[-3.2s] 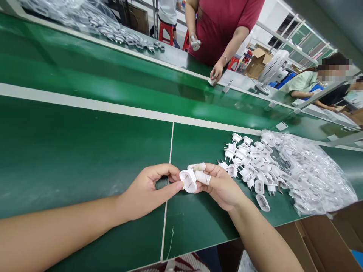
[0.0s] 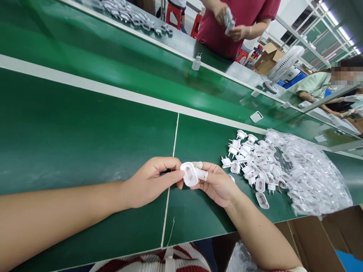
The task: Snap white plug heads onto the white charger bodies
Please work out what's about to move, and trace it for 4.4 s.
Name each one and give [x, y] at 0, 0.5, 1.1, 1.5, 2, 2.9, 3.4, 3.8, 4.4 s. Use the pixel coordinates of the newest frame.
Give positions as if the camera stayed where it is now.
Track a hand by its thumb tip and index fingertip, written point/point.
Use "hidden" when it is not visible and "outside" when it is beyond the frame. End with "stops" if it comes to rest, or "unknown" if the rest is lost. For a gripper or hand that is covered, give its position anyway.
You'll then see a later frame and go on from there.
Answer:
white plug head: [189, 174] [186, 176] [191, 172] [191, 172] [190, 169] [189, 167] [197, 175] [194, 175] [218, 149]
white charger body: [256, 116] [256, 116] [256, 116] [256, 116] [256, 116] [256, 116] [256, 116] [216, 99] [203, 172]
left hand: [186, 171]/[180, 185] [184, 168]/[182, 179] [187, 173]/[188, 175] [188, 176]/[188, 176] [186, 171]/[192, 164] [180, 147]/[189, 153] [197, 105]/[190, 104] [211, 103]/[206, 95] [189, 171]/[189, 137]
right hand: [194, 170]/[186, 166] [191, 174]/[182, 170] [197, 170]/[196, 163] [198, 169]/[196, 162] [201, 171]/[199, 158] [199, 172]/[197, 161] [202, 178]/[196, 170] [205, 175]/[192, 165] [221, 156]/[219, 149]

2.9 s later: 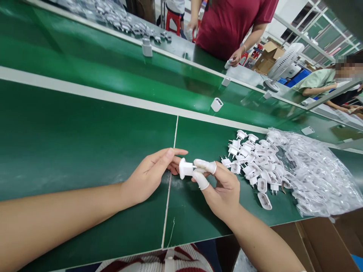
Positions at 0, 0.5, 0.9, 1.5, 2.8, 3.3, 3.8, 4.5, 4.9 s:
white plug head: [186, 168] [196, 176] [193, 176] [214, 150] [182, 165] [179, 165] [181, 164] [181, 144] [186, 147]
white charger body: [217, 104] [217, 104] [205, 100] [187, 164] [179, 167] [178, 168] [178, 168] [182, 160] [184, 163]
left hand: [176, 149]/[187, 154] [194, 107]/[187, 107] [209, 105]/[203, 98] [187, 173]/[187, 138] [186, 173]/[187, 168] [186, 173]/[187, 167] [186, 172]/[186, 167] [184, 164]/[187, 155] [185, 159]/[191, 145]
right hand: [196, 173]/[193, 162] [201, 179]/[195, 171] [204, 176]/[190, 167] [218, 157]/[215, 149] [188, 166]/[182, 155] [188, 167]/[180, 160] [193, 166]/[184, 164] [183, 175]/[195, 144] [182, 177]/[191, 152]

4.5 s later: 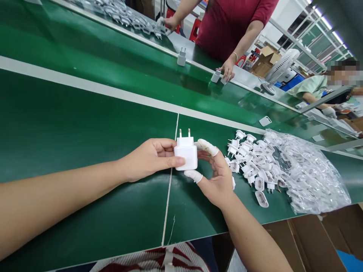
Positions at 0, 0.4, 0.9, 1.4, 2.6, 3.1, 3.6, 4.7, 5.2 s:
white plug head: [185, 141] [190, 144] [187, 150] [185, 152] [176, 146] [176, 147] [177, 145] [178, 159] [176, 108]
white charger body: [186, 157] [188, 160] [185, 165] [183, 167] [181, 158] [180, 160] [181, 159] [182, 171] [182, 118]
left hand: [188, 161]/[189, 152] [188, 156]/[193, 143] [186, 168]/[195, 155] [185, 173]/[191, 160] [187, 166]/[186, 151] [183, 167]/[188, 150] [185, 167]/[188, 148] [183, 188]/[177, 162] [192, 130]/[179, 117]
right hand: [186, 172]/[199, 141] [185, 174]/[196, 149] [181, 175]/[188, 154] [180, 177]/[184, 157] [189, 166]/[189, 168] [196, 161]/[197, 161] [204, 166]/[202, 163] [178, 178]/[187, 160] [221, 151]/[219, 146]

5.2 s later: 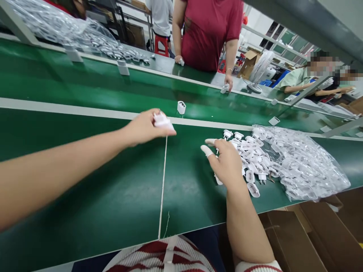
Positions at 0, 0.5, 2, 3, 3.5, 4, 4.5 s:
white plug head: [159, 119] [138, 95] [138, 95] hidden hidden hidden hidden
white charger body: [166, 125] [141, 99] [141, 99] [141, 99] hidden hidden hidden
white plug head: hidden [221, 150] [163, 145] [150, 151] [144, 151] [142, 153] [175, 157]
white charger body: [181, 107] [181, 107] [164, 153] [150, 154] [148, 155] [147, 158] [172, 162]
left hand: [175, 134]/[165, 125] [161, 98]/[130, 84] [181, 167]/[182, 162] [181, 167]/[179, 164] [180, 166]/[180, 164] [179, 166]/[179, 164] [184, 167]/[185, 161]
right hand: [204, 148]/[204, 145] [224, 155]/[214, 147] [186, 155]/[190, 137] [180, 158]/[173, 152] [180, 158]/[177, 153] [184, 158]/[180, 158] [182, 157]/[183, 143]

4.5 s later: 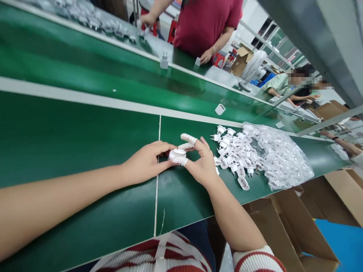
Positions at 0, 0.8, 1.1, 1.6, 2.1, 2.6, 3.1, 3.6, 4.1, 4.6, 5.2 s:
white plug head: [179, 152] [123, 93] [102, 72] [102, 72] [102, 72] [102, 72] hidden hidden hidden hidden hidden
white charger body: [176, 157] [127, 101] [110, 82] [110, 82] [110, 82] [110, 82] [110, 82] hidden hidden hidden hidden
white plug head: hidden [199, 142] [207, 135] [216, 135] [200, 141] [186, 154] [176, 155] [172, 158] [172, 158] [170, 157] [172, 140]
white charger body: [220, 110] [220, 110] [220, 110] [199, 120] [182, 158] [173, 157] [169, 157] [165, 159] [166, 160] [164, 161] [168, 150]
left hand: [181, 162]/[181, 155] [170, 85]/[146, 61] [210, 114]/[201, 99] [197, 125]/[191, 110] [181, 170]/[179, 148] [177, 165]/[175, 158] [176, 165]/[174, 159] [175, 164]/[173, 159] [177, 164]/[173, 160] [176, 164]/[173, 160] [177, 155]/[175, 146]
right hand: [179, 151]/[181, 137] [203, 150]/[197, 138] [211, 134]/[204, 129] [215, 128]/[214, 132] [202, 141]/[198, 137] [186, 159]/[184, 144] [186, 156]/[176, 152] [188, 160]/[180, 163] [193, 159]/[176, 159] [182, 156]/[175, 157] [187, 140]/[185, 134]

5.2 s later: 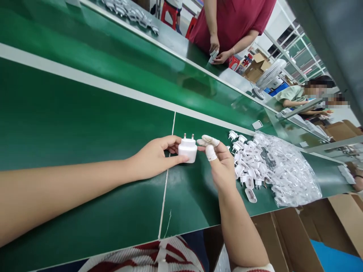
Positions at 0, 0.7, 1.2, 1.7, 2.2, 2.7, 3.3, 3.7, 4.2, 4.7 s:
white plug head: [188, 142] [189, 153] [189, 169] [181, 138] [181, 139] [178, 141] [183, 145] [179, 127] [158, 75] [158, 75]
white charger body: [187, 153] [189, 154] [189, 156] [183, 149] [184, 152] [182, 153] [184, 159] [182, 139] [159, 81] [159, 81]
white charger body: [258, 125] [258, 125] [258, 125] [258, 125] [258, 125] [258, 125] [258, 125] [258, 125] [258, 125] [219, 104]
left hand: [192, 158]/[190, 147] [186, 157]/[191, 147] [179, 158]/[194, 157] [186, 156]/[184, 142] [179, 155]/[184, 134] [181, 152]/[185, 137] [187, 153]/[186, 154] [191, 134]/[184, 134] [174, 80]/[152, 61] [208, 109]/[205, 103]
right hand: [205, 145]/[202, 137] [191, 160]/[195, 141] [195, 158]/[192, 147] [185, 159]/[188, 150] [191, 156]/[188, 152] [186, 161]/[187, 153] [181, 167]/[186, 146] [209, 152]/[219, 137] [217, 153]/[217, 135] [223, 147]/[219, 132]

